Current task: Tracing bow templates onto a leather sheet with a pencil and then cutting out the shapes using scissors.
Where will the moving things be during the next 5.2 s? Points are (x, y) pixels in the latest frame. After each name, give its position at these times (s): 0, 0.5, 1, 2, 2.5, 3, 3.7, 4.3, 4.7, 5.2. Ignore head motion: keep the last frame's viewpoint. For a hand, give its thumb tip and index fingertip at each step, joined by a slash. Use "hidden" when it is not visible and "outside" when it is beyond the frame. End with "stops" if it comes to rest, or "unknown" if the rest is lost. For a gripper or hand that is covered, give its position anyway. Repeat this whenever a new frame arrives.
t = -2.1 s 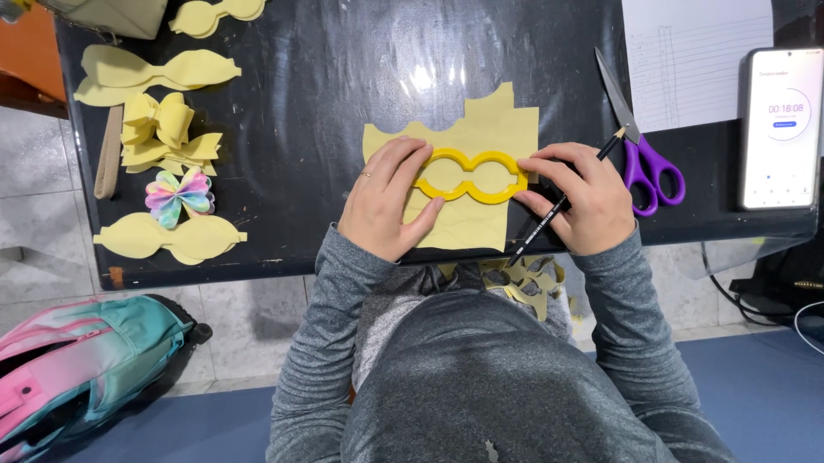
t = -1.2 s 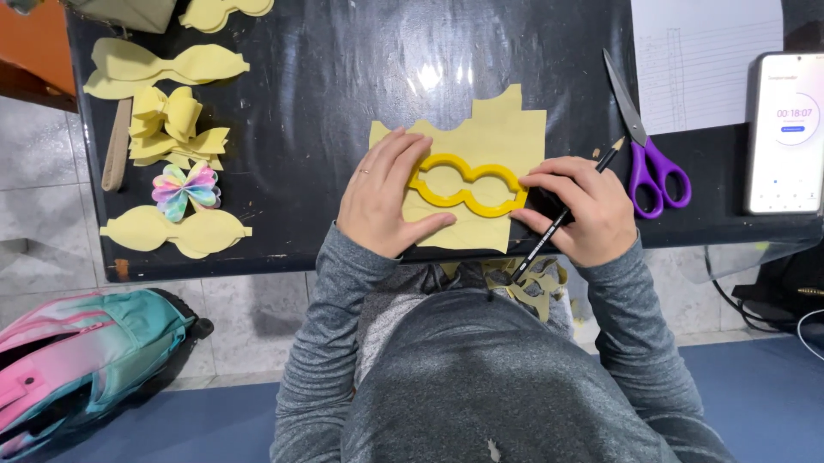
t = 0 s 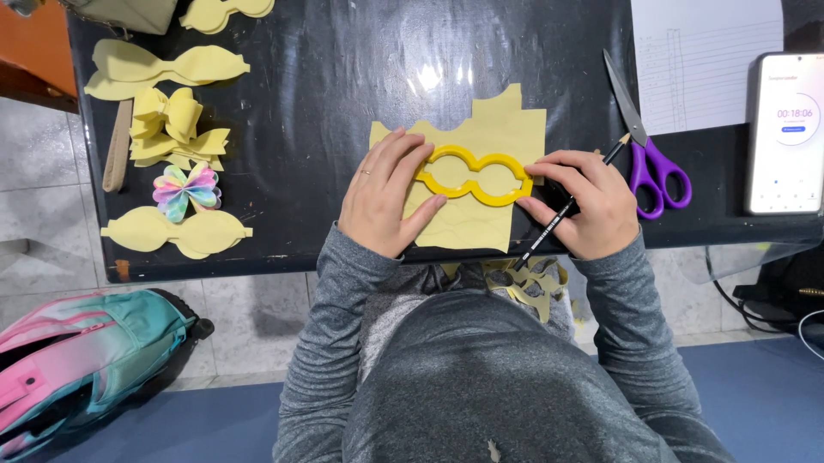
black pencil: (573, 202) (572, 206) (573, 206) (571, 202) (571, 202) (569, 199) (566, 208) (630, 249) (606, 198) (535, 177)
left hand: (448, 196)/(432, 147) (456, 205)/(433, 151) (449, 196)/(434, 147) (446, 194)/(434, 147) (448, 196)/(434, 147) (453, 194)/(435, 149) (454, 206)/(450, 157) stops
right hand: (522, 195)/(531, 170) (521, 199)/(530, 176) (522, 197)/(532, 174) (522, 194)/(529, 169) (521, 194)/(529, 168) (523, 195)/(529, 173) (521, 207)/(525, 184) (623, 232)/(562, 186) (548, 176)/(554, 167) (466, 170)/(489, 168)

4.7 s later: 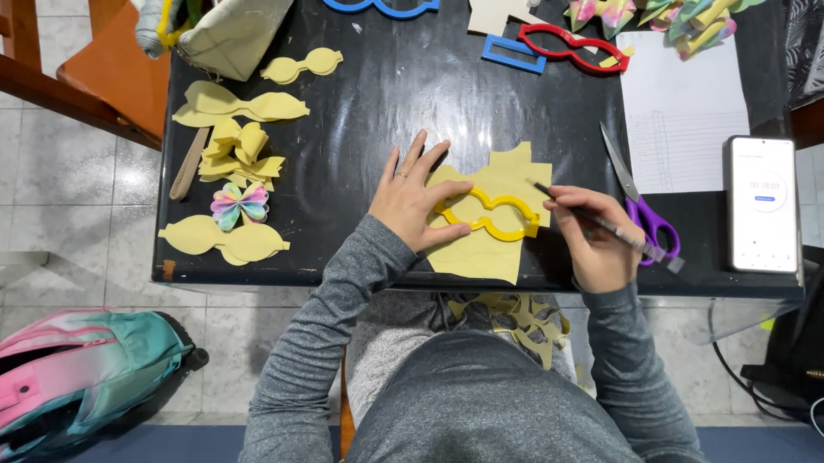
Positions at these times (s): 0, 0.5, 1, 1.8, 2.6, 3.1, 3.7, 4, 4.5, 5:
black pencil: (605, 225) (545, 206) (526, 209) (519, 209) (535, 200) (538, 190) (538, 167) (536, 160) (535, 143) (545, 142)
right hand: (556, 204)/(561, 197) (486, 197)/(505, 196) (472, 195)/(490, 198) (466, 198)/(485, 199) (476, 197)/(495, 198) (482, 199)/(501, 195) (487, 195)/(501, 187) (487, 195)/(498, 187) (492, 185)/(501, 177) (499, 183)/(506, 175)

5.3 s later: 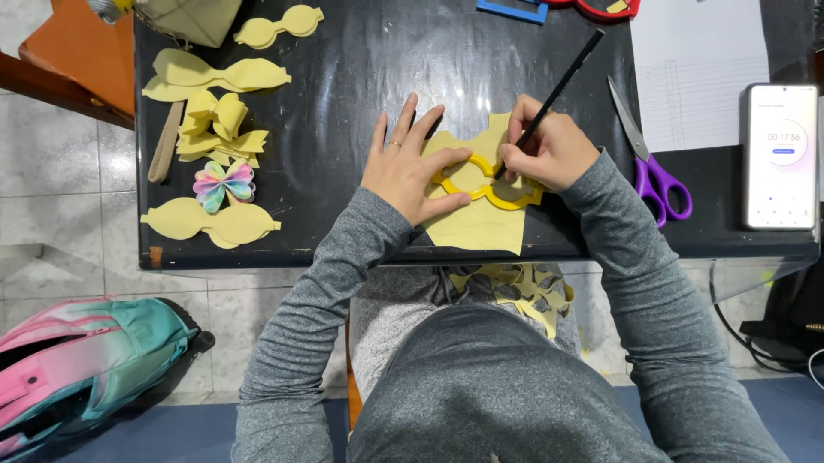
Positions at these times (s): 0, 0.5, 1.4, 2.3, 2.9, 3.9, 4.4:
black pencil: (547, 104) (547, 105) (567, 138) (571, 151) (535, 176) (538, 210) (550, 219)
right hand: (500, 152)/(509, 144) (499, 151)/(509, 141) (489, 163)/(511, 149) (494, 158)/(517, 150) (469, 171)/(488, 169) (486, 172)/(495, 184) (490, 180)/(501, 191)

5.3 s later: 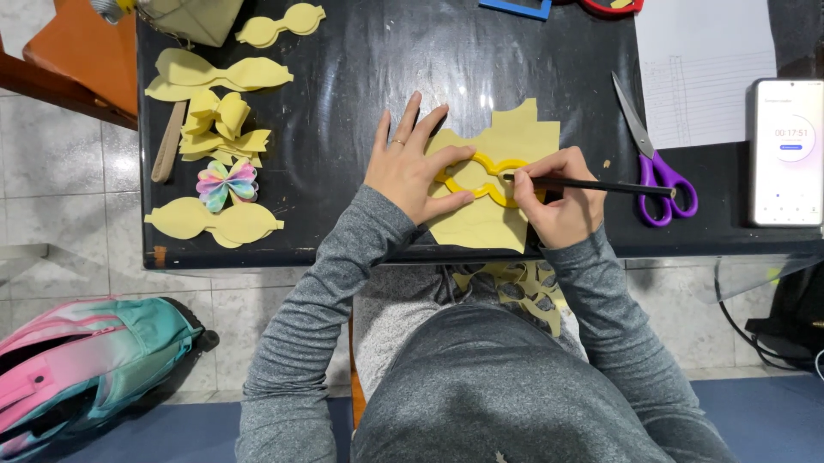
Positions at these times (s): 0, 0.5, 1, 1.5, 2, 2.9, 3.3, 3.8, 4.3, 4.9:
black pencil: (587, 184) (596, 193) (606, 210) (609, 212) (597, 191) (611, 175) (608, 170) (589, 176) (587, 145) (588, 110)
right hand: (518, 169)/(537, 176) (534, 164)/(547, 177) (546, 175)/(557, 189) (554, 179)/(562, 194) (550, 175)/(558, 185) (550, 179)/(567, 175) (531, 171)/(552, 171) (517, 173)/(534, 173) (522, 180)/(542, 171) (537, 165)/(553, 154)

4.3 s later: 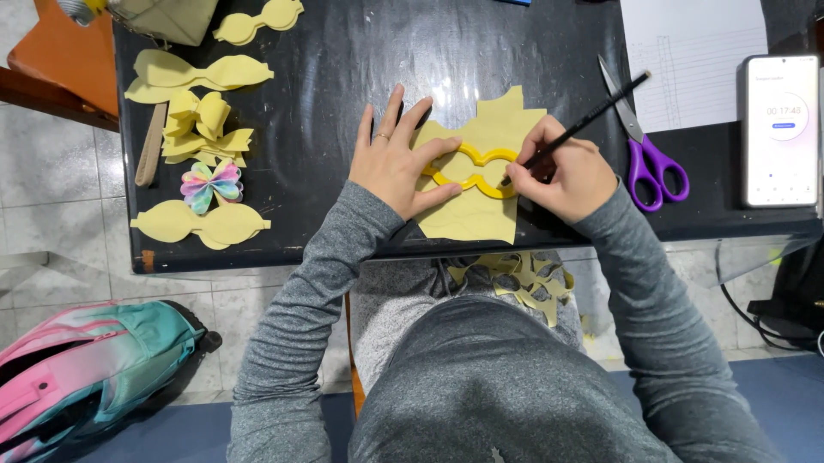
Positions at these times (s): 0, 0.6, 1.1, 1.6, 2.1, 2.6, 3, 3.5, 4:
yellow plastic bow template: (479, 170) (476, 168) (474, 168) (475, 171) (478, 158) (557, 94) (519, 112) (500, 130) (496, 128)
black pencil: (574, 130) (574, 93) (601, 111) (572, 196) (566, 200) (626, 182) (607, 171) (593, 164) (590, 157)
left hand: (462, 188)/(453, 144) (461, 189)/(453, 146) (459, 189)/(454, 143) (460, 190)/(452, 139) (429, 226)/(412, 202) (402, 217)/(399, 220) (418, 198)/(410, 197) (464, 150)/(441, 104) (468, 146)/(446, 99)
right hand: (510, 169)/(530, 159) (524, 153)/(540, 141) (535, 144)/(543, 132) (530, 187)/(532, 157) (525, 176)/(535, 153) (593, 142)/(608, 115) (564, 140)/(583, 112) (552, 142)/(557, 115) (548, 141)/(550, 114)

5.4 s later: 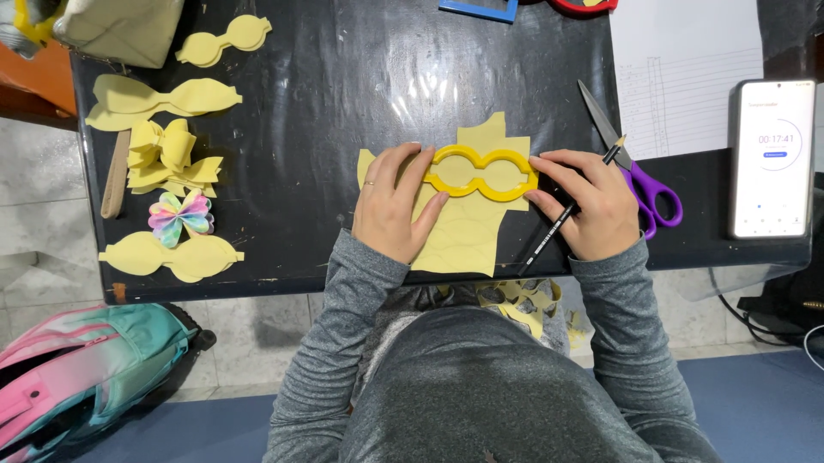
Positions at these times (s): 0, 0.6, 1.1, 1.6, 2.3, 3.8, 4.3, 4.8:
yellow plastic bow template: (479, 172) (480, 174) (481, 176) (478, 181) (478, 182) (456, 181) (467, 178) (474, 181)
black pencil: (572, 206) (572, 206) (572, 208) (570, 213) (629, 214) (509, 173) (527, 153) (538, 114)
left hand: (445, 191)/(432, 149) (446, 192)/(435, 150) (450, 194)/(439, 153) (450, 198)/(451, 153) stops
right hand: (531, 188)/(533, 161) (530, 189)/(532, 163) (531, 192)/(532, 166) (532, 197)/(533, 172) (572, 176)/(545, 166) (445, 177)/(460, 171) (463, 175)/(480, 170) (478, 156)/(496, 151)

